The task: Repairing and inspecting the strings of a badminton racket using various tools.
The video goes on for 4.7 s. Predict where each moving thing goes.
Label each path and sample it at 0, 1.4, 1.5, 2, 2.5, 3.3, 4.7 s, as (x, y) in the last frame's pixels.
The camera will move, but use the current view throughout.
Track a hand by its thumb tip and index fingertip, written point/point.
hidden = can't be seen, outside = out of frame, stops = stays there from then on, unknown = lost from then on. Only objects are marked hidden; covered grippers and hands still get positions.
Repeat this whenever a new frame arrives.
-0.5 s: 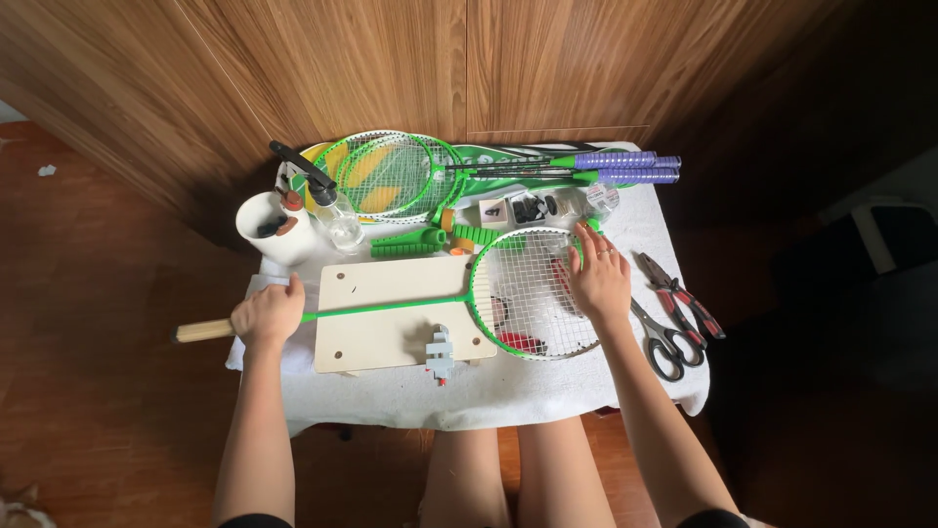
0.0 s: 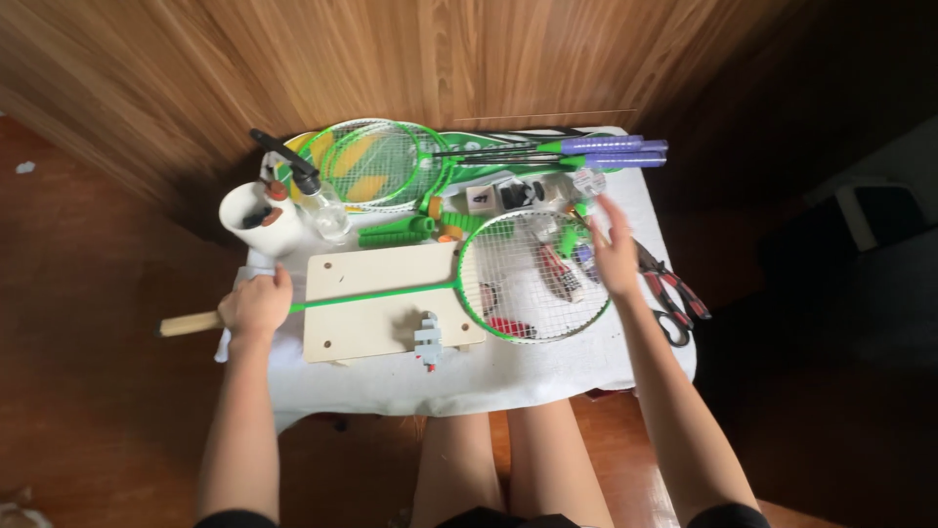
red and black handled pliers: (667, 283) (647, 292) (647, 290) (629, 293) (625, 297) (627, 301) (604, 400)
left hand: (279, 270)/(275, 297) (404, 262)/(394, 240) (404, 263)/(394, 241) (402, 263)/(393, 241) (401, 261)/(394, 240) (401, 267)/(395, 245) (402, 269)/(395, 245)
right hand: (593, 225)/(601, 201) (672, 304)/(658, 304) (667, 301)/(658, 305) (647, 303)/(640, 307) (639, 308)/(634, 310) (638, 311)/(629, 317) (632, 419)/(614, 409)

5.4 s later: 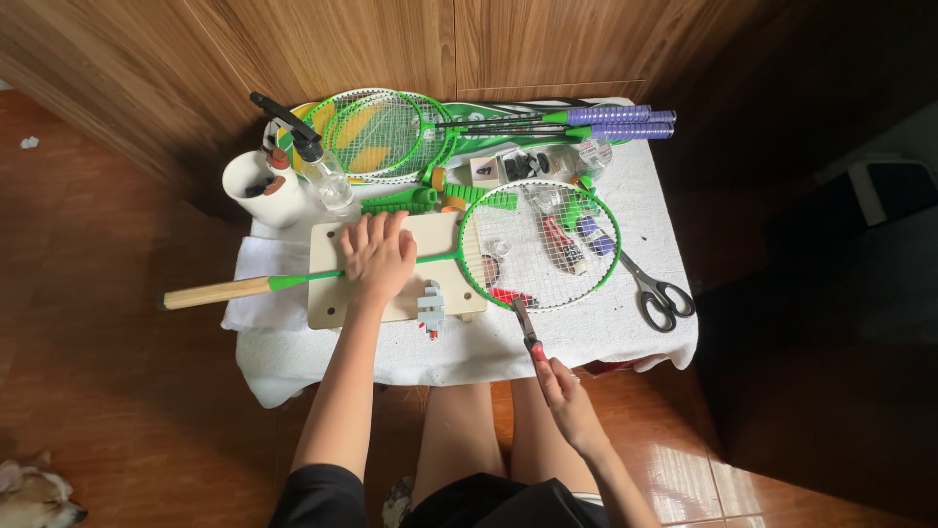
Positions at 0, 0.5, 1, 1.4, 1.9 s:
green and white badminton racket with wooden handle: (432, 258) (431, 257) (437, 261) (443, 254) (451, 205)
red and black handled pliers: (533, 345) (534, 345) (708, 286) (679, 245) (691, 248)
left hand: (408, 237)/(401, 212) (407, 236)/(402, 213) (411, 251)/(408, 226) (385, 273)/(392, 257) (389, 239)/(388, 227)
right hand: (542, 365)/(542, 387) (545, 366)/(546, 387) (708, 307)/(711, 321) (677, 257)/(691, 255) (679, 267)/(709, 245)

